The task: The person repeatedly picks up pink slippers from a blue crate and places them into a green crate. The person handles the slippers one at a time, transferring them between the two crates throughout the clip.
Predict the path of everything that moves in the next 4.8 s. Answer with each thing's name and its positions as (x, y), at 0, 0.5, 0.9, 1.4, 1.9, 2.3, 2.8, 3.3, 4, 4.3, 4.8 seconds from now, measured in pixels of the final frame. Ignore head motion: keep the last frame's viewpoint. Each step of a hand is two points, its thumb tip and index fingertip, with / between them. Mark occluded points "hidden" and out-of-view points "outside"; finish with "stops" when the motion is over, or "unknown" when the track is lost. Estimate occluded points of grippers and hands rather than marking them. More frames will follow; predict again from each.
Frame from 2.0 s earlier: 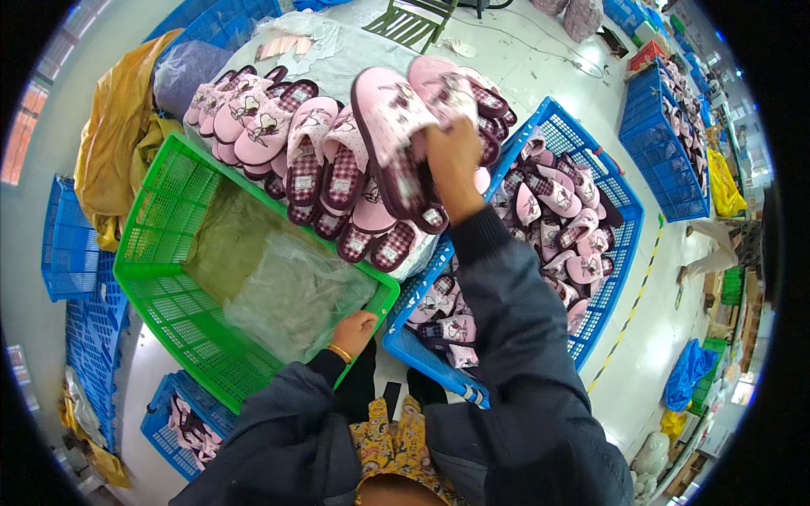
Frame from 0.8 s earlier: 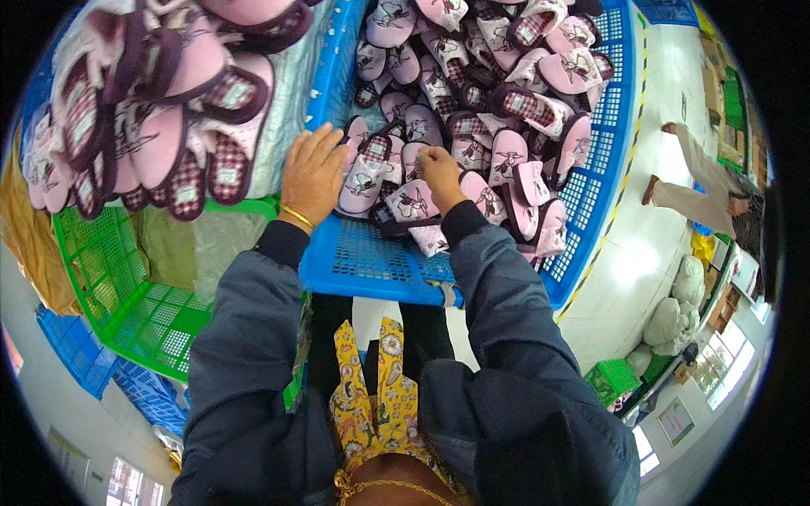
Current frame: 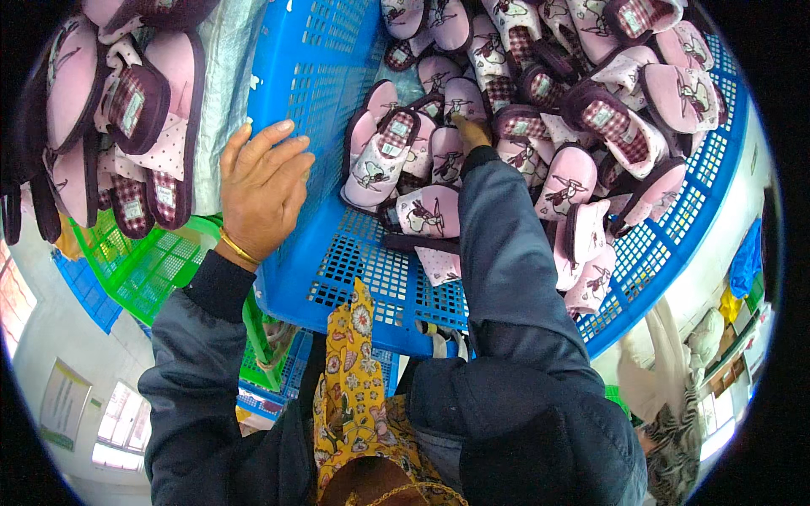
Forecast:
pink slipper with plaid insole: (464, 104) (457, 100) (406, 99) (357, 123) (375, 186) (443, 234) hidden (48, 128) hidden hidden hidden
pink slipper with plaid insole: (382, 157) (382, 157) (382, 157) (366, 164) (362, 148) (465, 135) hidden (39, 129) hidden hidden hidden
pink slipper with plaid insole: hidden hidden hidden hidden hidden hidden hidden hidden hidden (350, 193) (403, 146)
left hand: (298, 172)/(309, 160) (291, 175)/(302, 164) (294, 174)/(304, 165) (294, 173)/(304, 162) (309, 173)/(313, 162) (315, 186)/(323, 176) (206, 289)/(209, 279) (239, 318)/(244, 313) (189, 259)/(192, 248) (301, 201)/(302, 185) (399, 168)/(396, 172)
right hand: (449, 117)/(457, 122) (448, 110)/(456, 117) (401, 119)/(402, 110) (352, 161)/(343, 129) (361, 166)/(367, 143) (462, 196)/(468, 180) unknown

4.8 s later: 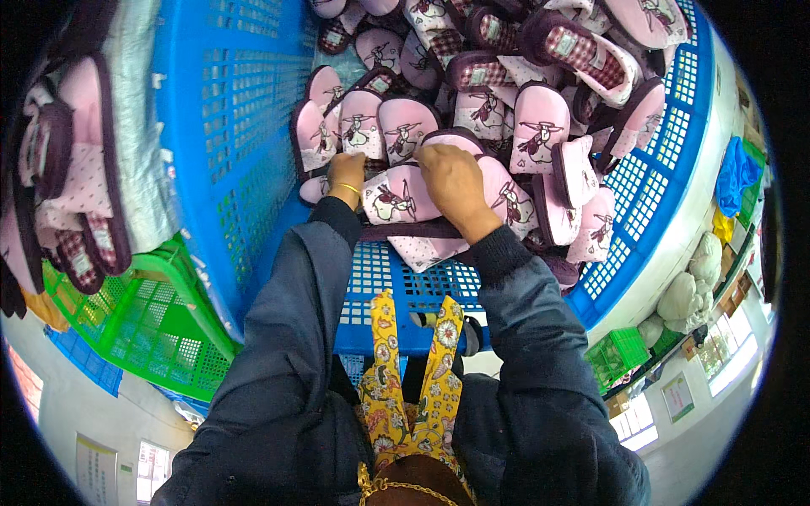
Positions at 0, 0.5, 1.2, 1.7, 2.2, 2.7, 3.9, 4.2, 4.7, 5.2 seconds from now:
pink slipper with plaid insole: (361, 129) (355, 111) (365, 164) (412, 309) (179, 452) hidden hidden hidden hidden hidden
pink slipper with plaid insole: (408, 194) (406, 205) (528, 170) (507, 306) (173, 503) hidden hidden hidden hidden hidden
pink slipper with plaid insole: hidden hidden hidden hidden hidden hidden hidden (253, 248) (366, 160) (427, 154)
left hand: (361, 153)/(358, 159) (348, 124)/(352, 128) (370, 180)/(357, 177) (439, 297)/(422, 243) (212, 459)/(201, 437) unknown
right hand: (422, 164)/(425, 161) (422, 207)/(429, 172) (580, 196)/(571, 169) (541, 259)/(536, 217) (299, 217)/(313, 152) (262, 59)/(300, 36) (218, 78)/(255, 52) (223, 80)/(256, 68) (355, 163)/(366, 148) (448, 145)/(446, 125)

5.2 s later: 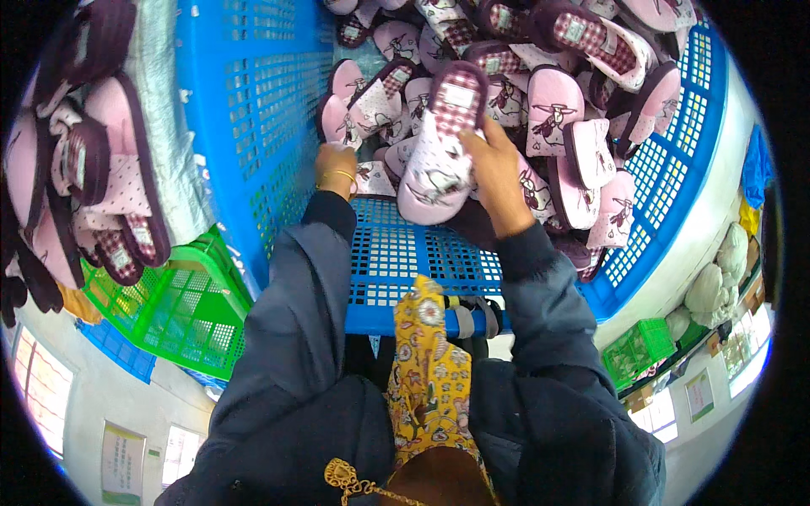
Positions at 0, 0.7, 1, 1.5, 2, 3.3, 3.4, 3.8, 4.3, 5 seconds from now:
pink slipper with plaid insole: (443, 143) (508, 181) (548, 187) (501, 219) outside hidden hidden hidden hidden hidden
pink slipper with plaid insole: (337, 126) (362, 126) (406, 157) (421, 264) (132, 452) hidden hidden hidden hidden hidden
pink slipper with plaid insole: (378, 99) (378, 99) (378, 99) (378, 99) (378, 99) (378, 99) (378, 99) (378, 99) (377, 91) (351, 91)
left hand: (344, 148)/(337, 146) (336, 133)/(340, 132) (399, 168)/(386, 140) (452, 237)/(474, 175) (212, 479)/(211, 480) unknown
right hand: (465, 133)/(463, 113) (534, 179)/(533, 156) (560, 153)/(557, 123) (496, 133)/(495, 122) (334, 114)/(357, 82) (254, 61)/(282, 56) (237, 66)/(266, 63) (239, 99)/(267, 76) (499, 224)/(502, 215) (512, 227)/(526, 216)

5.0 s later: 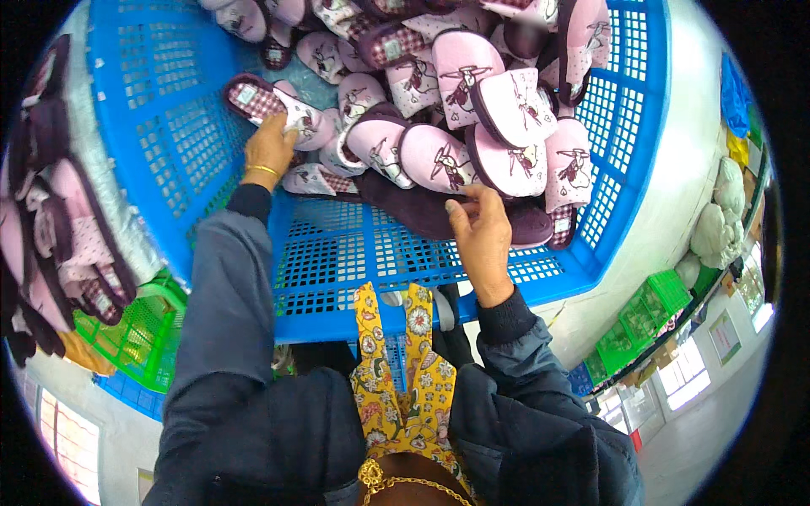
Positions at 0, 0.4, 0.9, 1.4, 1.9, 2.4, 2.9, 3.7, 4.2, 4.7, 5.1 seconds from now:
pink slipper with plaid insole: (278, 111) (282, 136) (289, 246) (248, 408) hidden (12, 291) hidden hidden hidden hidden hidden
pink slipper with plaid insole: (440, 161) (445, 163) (429, 200) (254, 498) hidden hidden hidden hidden hidden hidden hidden
pink slipper with plaid insole: (514, 108) (514, 108) (514, 108) (514, 108) (514, 108) (514, 108) (514, 108) (496, 102) (516, 118) (515, 112) (513, 88)
pink slipper with plaid insole: (283, 113) (283, 113) (283, 113) (283, 113) (283, 113) (283, 113) (283, 113) (283, 113) (289, 114) (288, 109) (275, 93)
left hand: (295, 131)/(288, 117) (289, 149)/(280, 153) (326, 275)/(311, 240) (277, 441)/(242, 396) unknown
right hand: (454, 208)/(468, 194) (455, 181)/(488, 168) (460, 191)/(468, 166) (282, 467)/(232, 476) unknown

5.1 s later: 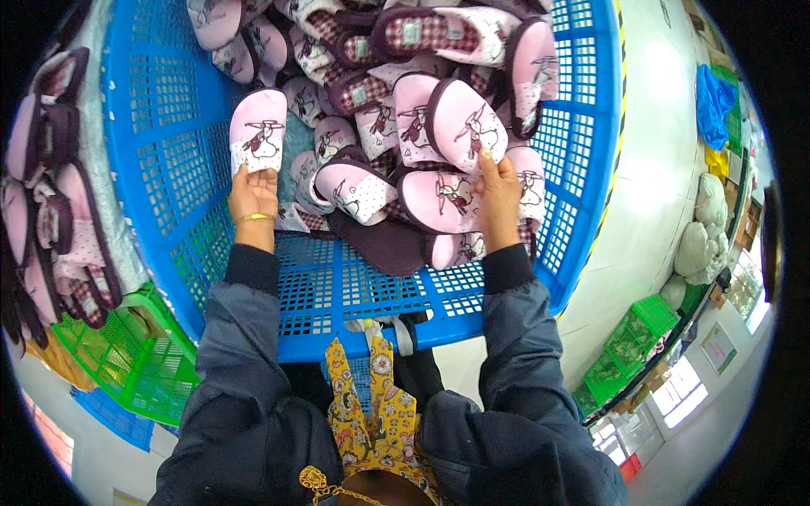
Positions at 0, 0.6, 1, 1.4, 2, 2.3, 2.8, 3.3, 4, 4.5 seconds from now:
pink slipper with plaid insole: (466, 126) (451, 107) (471, 103) (469, 110) stops
pink slipper with plaid insole: (258, 133) (359, 133) (284, 190) (277, 199) (223, 180) (222, 185) (212, 163) (199, 201) hidden hidden
pink slipper with plaid insole: (304, 100) (304, 100) (304, 100) (304, 100) (304, 100) (299, 98) (248, 119) (223, 170) hidden hidden
left hand: (241, 165)/(251, 160) (335, 176)/(351, 164) (260, 214)/(268, 203) (252, 221)/(257, 211) (221, 222)/(232, 205) (220, 226)/(231, 210) (218, 205)/(226, 190) (236, 247)/(254, 226) (212, 273)/(207, 251) (210, 276)/(206, 258)
right hand: (485, 153)/(480, 161) (462, 142)/(456, 150) (470, 136)/(467, 137) (363, 140)/(366, 123) (315, 114)/(310, 119) (319, 114)/(313, 121) (272, 174)/(278, 153) (272, 210)/(278, 197) unknown

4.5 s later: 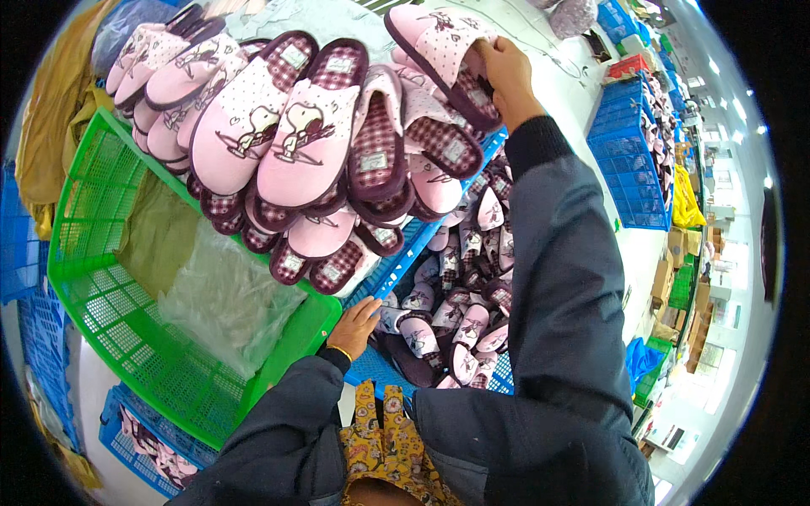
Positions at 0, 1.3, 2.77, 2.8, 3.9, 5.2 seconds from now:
pink slipper with plaid insole: hidden (446, 205) (394, 359) (396, 359) (432, 151) hidden
pink slipper with plaid insole: (420, 338) (420, 338) (420, 338) (420, 338) (527, 159) hidden
left hand: (371, 326)/(377, 317) (354, 324)/(363, 313) (353, 319)/(363, 310) (353, 318)/(363, 310) (314, 336)/(313, 328) (370, 316)/(378, 308)
right hand: (476, 42)/(482, 54) (453, 223)/(463, 216) (402, 358)/(413, 357) (401, 357)/(414, 356) (476, 190)/(478, 178) (391, 337)/(395, 335)

